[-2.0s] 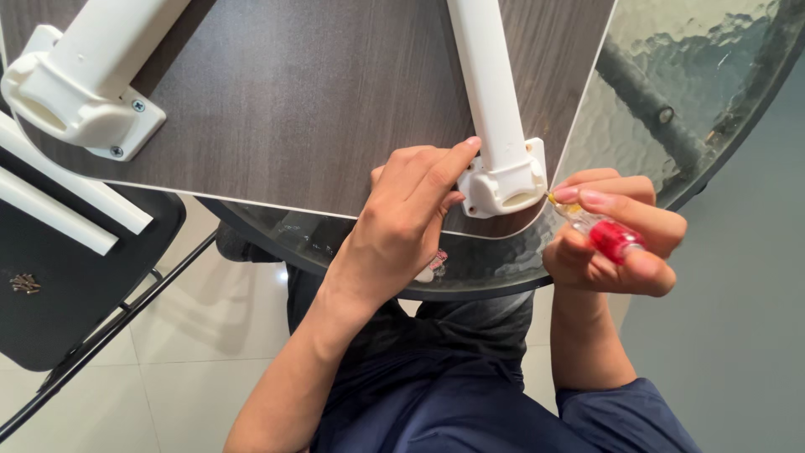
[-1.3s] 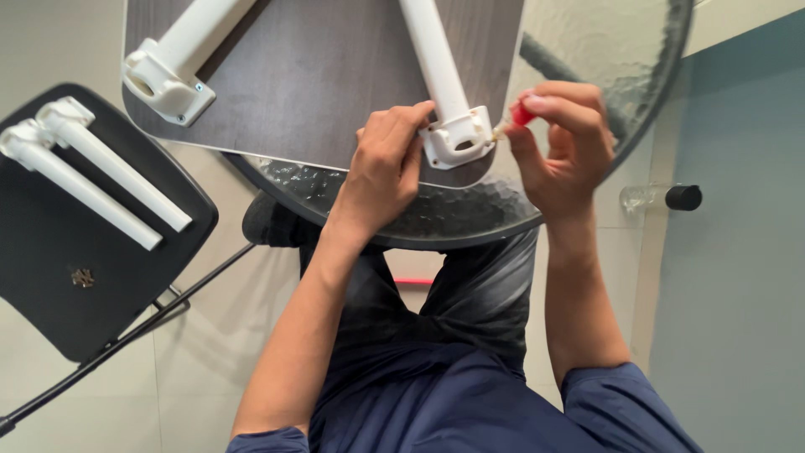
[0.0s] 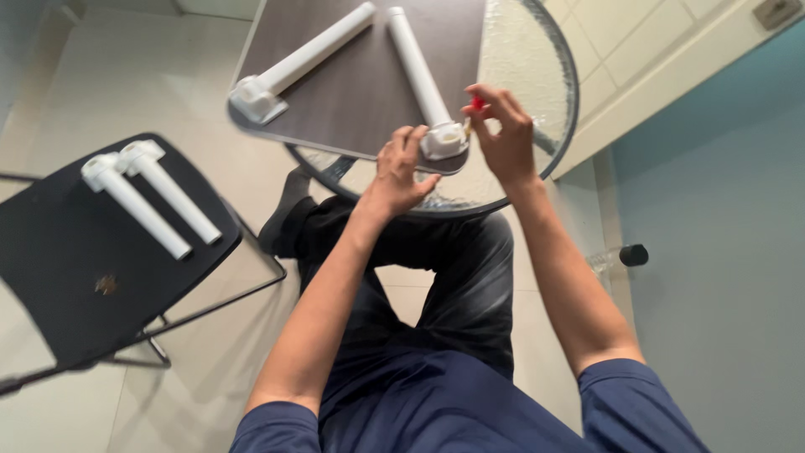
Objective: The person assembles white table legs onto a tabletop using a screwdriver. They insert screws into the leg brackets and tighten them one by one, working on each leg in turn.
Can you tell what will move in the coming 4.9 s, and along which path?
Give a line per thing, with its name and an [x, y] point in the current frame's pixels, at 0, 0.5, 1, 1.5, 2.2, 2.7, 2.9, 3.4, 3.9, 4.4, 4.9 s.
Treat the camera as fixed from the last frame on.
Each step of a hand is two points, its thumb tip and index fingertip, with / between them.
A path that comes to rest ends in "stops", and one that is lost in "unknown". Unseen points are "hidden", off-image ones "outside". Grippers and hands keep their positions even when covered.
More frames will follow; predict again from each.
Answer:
red-handled screwdriver with yellow shaft: [474, 111] [294, 137] [138, 219] [125, 226] [125, 227] [262, 217] [386, 203] [481, 155] [454, 156] [445, 156] [487, 116]
small metal screw: hidden hidden hidden hidden hidden hidden hidden [458, 147] [443, 140] stops
left hand: [438, 178]/[425, 124] [264, 204]/[250, 188] [136, 249]/[110, 245] [141, 249]/[116, 245] [153, 250]/[128, 247] [156, 241]/[111, 242] [248, 203]/[232, 194] [438, 157]/[439, 128] [436, 152]/[437, 128] stops
right hand: [467, 111]/[472, 89] [275, 135]/[273, 120] [134, 226]/[135, 218] [118, 233]/[130, 228] [114, 230]/[123, 227] [239, 223]/[241, 217] [358, 198]/[363, 192] [462, 148]/[469, 141] [450, 148]/[450, 143] [446, 148]/[441, 142] [468, 126]/[476, 105]

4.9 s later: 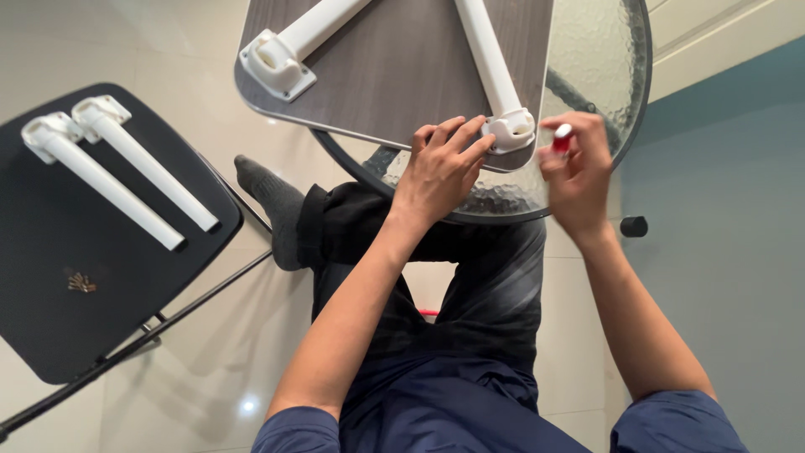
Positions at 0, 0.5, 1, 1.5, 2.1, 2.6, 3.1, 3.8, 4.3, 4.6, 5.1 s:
red-handled screwdriver with yellow shaft: [561, 142] [555, 120] [551, 125] [537, 124] [540, 115] [538, 115] [537, 117] [533, 114] [530, 109] [533, 111] [527, 118]
small metal screw: [495, 150] [494, 148] [492, 147] hidden hidden hidden [513, 145] [507, 144] [510, 143] [507, 146] [501, 149]
right hand: [536, 150]/[548, 127] [549, 121]/[571, 98] [541, 129]/[563, 106] [515, 127]/[557, 100] [524, 109]/[548, 86] [527, 112]/[541, 89] [521, 114]/[532, 84] [513, 107]/[531, 90] [523, 107]/[524, 92] [521, 102]/[542, 107] [530, 111]/[549, 113]

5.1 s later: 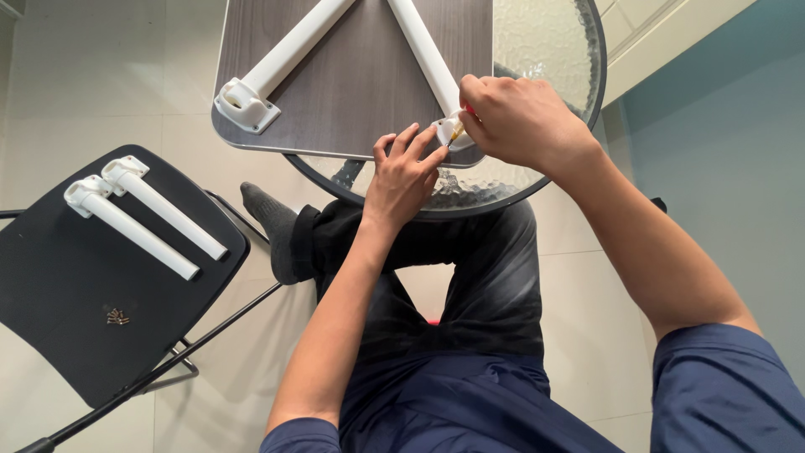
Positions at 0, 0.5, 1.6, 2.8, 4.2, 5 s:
red-handled screwdriver with yellow shaft: [465, 116] [462, 116] [253, 265] [114, 296] [531, 130] [522, 107]
small metal screw: [448, 147] hidden hidden hidden [455, 185] [455, 185]
left hand: [434, 169]/[444, 149] [436, 166]/[445, 147] [229, 280]/[211, 268] [158, 296]/[137, 303] [463, 190]/[448, 139] [473, 185]/[459, 133]
right hand: [466, 109]/[485, 107] [451, 106]/[481, 105] [224, 246]/[233, 253] [104, 304]/[109, 300] [500, 137]/[496, 131] [497, 134]/[504, 130]

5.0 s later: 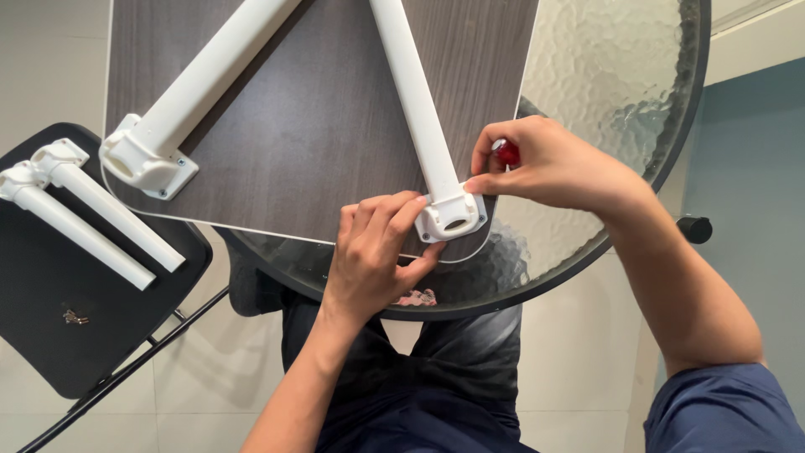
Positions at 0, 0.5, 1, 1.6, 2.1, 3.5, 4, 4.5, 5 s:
red-handled screwdriver with yellow shaft: [506, 154] [520, 181] [510, 204] [485, 225] [477, 221] [468, 209] [482, 204] [499, 204] [462, 220]
small metal screw: [464, 186] [460, 210] [462, 213] hidden hidden hidden hidden hidden hidden
left hand: [439, 243]/[418, 197] [449, 264]/[449, 212] [451, 269]/[453, 223] [452, 270]/[454, 226] [450, 269]/[455, 225] [450, 269]/[456, 223] [454, 270]/[458, 225] stops
right hand: [471, 187]/[482, 177] [512, 175]/[520, 150] [499, 205]/[506, 184] [474, 227]/[471, 205] [464, 224]/[467, 211] [455, 214]/[455, 205] [473, 215]/[481, 204] [463, 213]/[486, 192] [450, 222]/[444, 208]

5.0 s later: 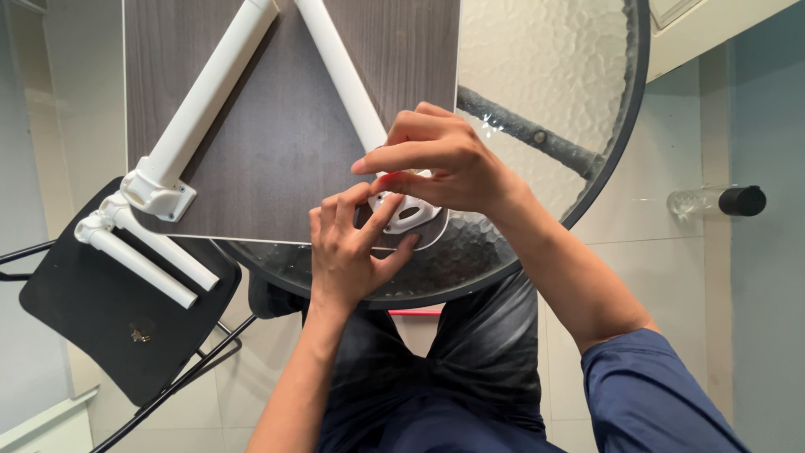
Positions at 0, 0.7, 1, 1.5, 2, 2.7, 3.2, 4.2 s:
red-handled screwdriver with yellow shaft: [387, 177] [382, 175] [408, 150] [400, 166] [389, 156] [397, 174] hidden hidden
left hand: [413, 235]/[399, 190] [414, 235]/[400, 190] [413, 234]/[403, 188] [412, 233]/[400, 186] [410, 229]/[394, 186] [401, 235]/[387, 188] [393, 242]/[374, 197] [393, 237]/[376, 193]
right hand: [381, 183]/[363, 167] [380, 188]/[364, 168] [392, 170]/[395, 136] [396, 178]/[388, 155] [394, 179]/[377, 157] [397, 190]/[400, 165] [370, 178]/[388, 164] [411, 194]/[397, 172]

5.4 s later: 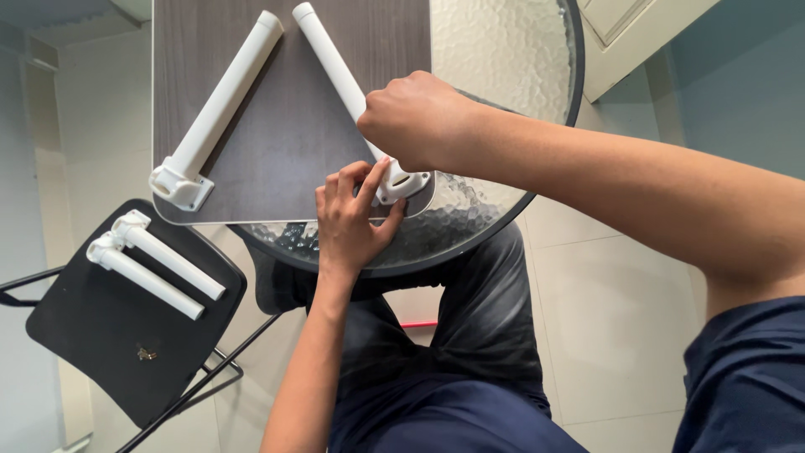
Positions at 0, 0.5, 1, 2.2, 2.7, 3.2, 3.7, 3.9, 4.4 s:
red-handled screwdriver with yellow shaft: hidden [415, 98] [379, 128] [178, 346] [174, 328] [276, 275] [465, 201] [475, 200] [405, 187]
small metal screw: hidden hidden hidden hidden [141, 369] [211, 304] [328, 196] [341, 194] [342, 199]
left hand: [400, 204]/[386, 159] [395, 197]/[355, 147] [398, 186]/[343, 138] [148, 364]/[145, 368] [138, 365]/[140, 369] [184, 305]/[175, 304] [326, 194]/[325, 190] [338, 196]/[340, 193] [337, 205]/[340, 197]
right hand: [416, 148]/[404, 135] [406, 113]/[425, 92] [381, 133]/[373, 111] [180, 351]/[177, 346] [174, 334]/[172, 327] [278, 282]/[277, 265] [473, 202]/[475, 192] [485, 201]/[486, 191] [419, 178]/[420, 172]

